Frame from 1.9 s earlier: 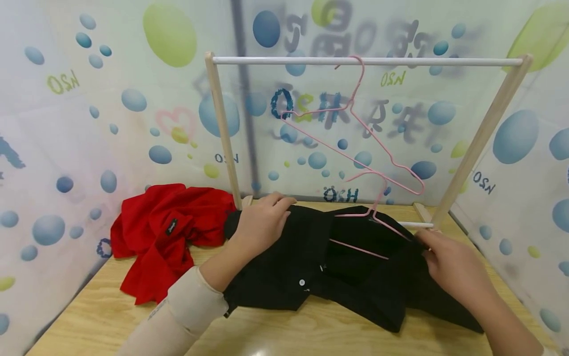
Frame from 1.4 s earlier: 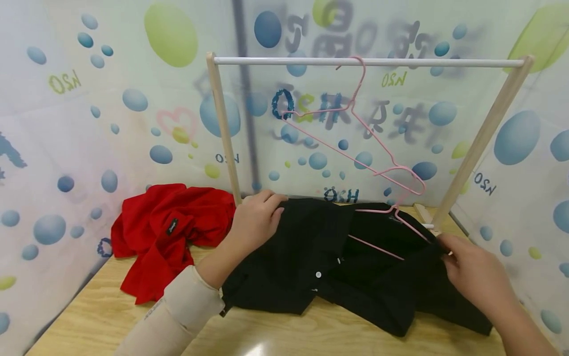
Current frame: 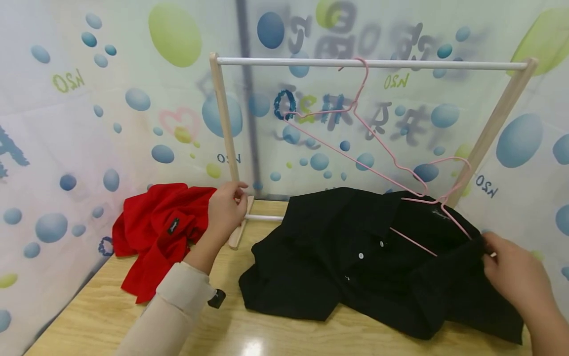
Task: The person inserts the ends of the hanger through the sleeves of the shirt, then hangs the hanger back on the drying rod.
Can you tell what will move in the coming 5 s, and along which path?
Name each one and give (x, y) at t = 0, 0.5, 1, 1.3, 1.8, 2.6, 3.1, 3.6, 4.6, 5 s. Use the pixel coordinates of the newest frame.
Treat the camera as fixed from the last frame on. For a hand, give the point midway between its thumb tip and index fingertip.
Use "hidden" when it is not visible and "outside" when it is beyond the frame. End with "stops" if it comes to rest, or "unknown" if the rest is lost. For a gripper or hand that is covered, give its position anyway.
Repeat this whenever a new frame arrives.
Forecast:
black button-up shirt: (382, 262) (385, 255) (388, 246) (391, 241) (399, 230) (416, 197) (418, 198) (419, 200) stops
pink wire hanger: (441, 203) (441, 194) (443, 181) (444, 169) (450, 151) (475, 108) (461, 108) (454, 114) stops
left hand: (241, 189) (226, 167) (228, 156) (232, 158) (233, 159) (233, 161) (233, 161) (233, 161) (226, 171) (226, 182)
right hand: (482, 254) (482, 244) (487, 228) (493, 214) (502, 191) (524, 151) (513, 149) (506, 152) (478, 186) (454, 212)

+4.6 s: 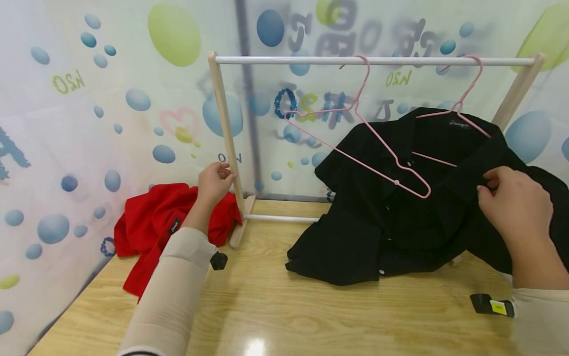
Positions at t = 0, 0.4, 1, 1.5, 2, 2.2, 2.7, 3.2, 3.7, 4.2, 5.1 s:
left hand: (227, 170) (227, 182) (236, 205) (237, 221) (227, 230) (220, 233) (191, 242) (162, 253) (154, 262) (148, 235) (169, 249)
right hand: (482, 185) (457, 212) (412, 239) (365, 245) (330, 253) (318, 255) (291, 255) (268, 256) (250, 255) (230, 250) (210, 248)

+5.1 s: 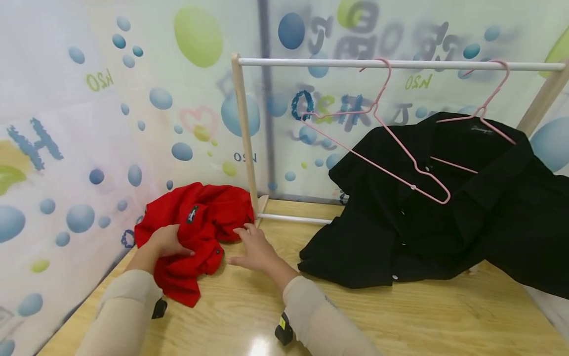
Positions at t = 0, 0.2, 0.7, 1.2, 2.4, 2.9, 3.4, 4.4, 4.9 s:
red shirt: (195, 233) (195, 237) (193, 254) (190, 263) (241, 270) (265, 263) (286, 255) (295, 253) (292, 261)
left hand: (185, 244) (185, 252) (180, 271) (181, 281) (234, 292) (256, 287) (276, 278) (286, 267) (275, 258)
right hand: (225, 244) (216, 245) (202, 268) (204, 290) (258, 315) (278, 314) (296, 307) (305, 296) (336, 257)

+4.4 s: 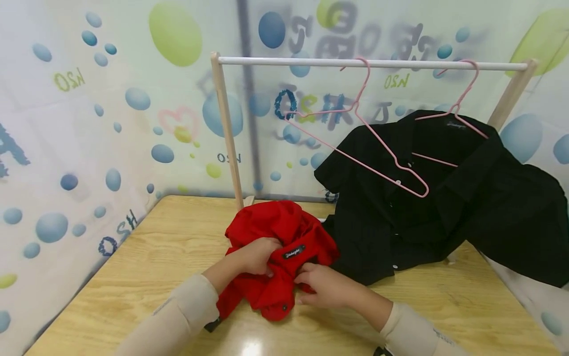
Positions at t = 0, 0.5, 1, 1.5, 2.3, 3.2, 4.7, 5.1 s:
red shirt: (281, 252) (278, 260) (280, 261) (279, 258) (284, 239) (295, 192) (286, 232) (286, 234)
left hand: (274, 266) (262, 259) (265, 267) (249, 253) (228, 204) (234, 134) (223, 190) (224, 191)
right hand: (293, 295) (322, 254) (325, 244) (332, 229) (356, 198) (400, 141) (350, 207) (367, 193)

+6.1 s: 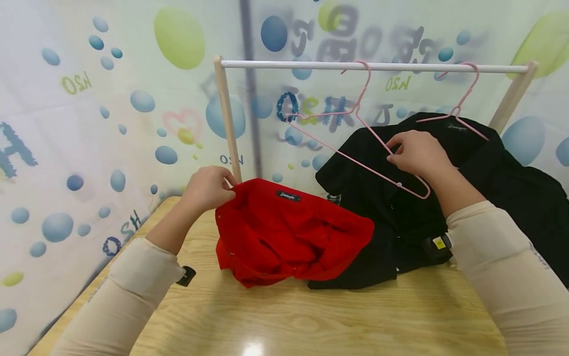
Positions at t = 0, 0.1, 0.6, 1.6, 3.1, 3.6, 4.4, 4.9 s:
pink wire hanger: (356, 113) (355, 113) (366, 103) (379, 132) (344, 195) (331, 201) (308, 200) (298, 202)
left hand: (228, 191) (228, 191) (227, 191) (227, 192) (234, 194) (250, 198) (270, 219) (267, 212)
right hand: (383, 153) (383, 154) (391, 151) (408, 182) (380, 240) (361, 256) (335, 255) (332, 251)

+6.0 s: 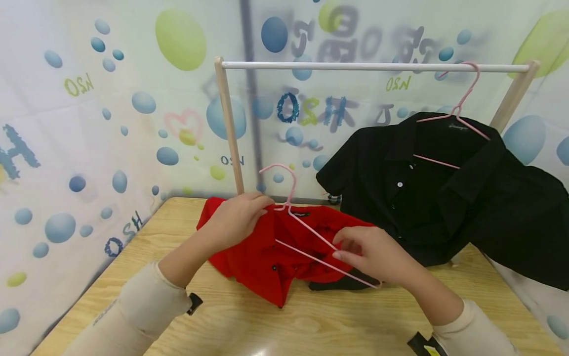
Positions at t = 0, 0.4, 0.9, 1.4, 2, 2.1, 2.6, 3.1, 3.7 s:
red shirt: (281, 246) (282, 246) (283, 244) (285, 237) (287, 236) (286, 235) (279, 240) (286, 243) (288, 241)
pink wire hanger: (288, 209) (283, 206) (282, 205) (275, 189) (288, 193) (290, 196) (281, 188) (282, 185) (290, 185)
left hand: (265, 211) (262, 209) (261, 207) (254, 196) (260, 199) (261, 200) (254, 199) (257, 207) (264, 205)
right hand: (333, 251) (356, 223) (351, 227) (372, 222) (386, 221) (386, 221) (370, 232) (331, 233) (295, 236)

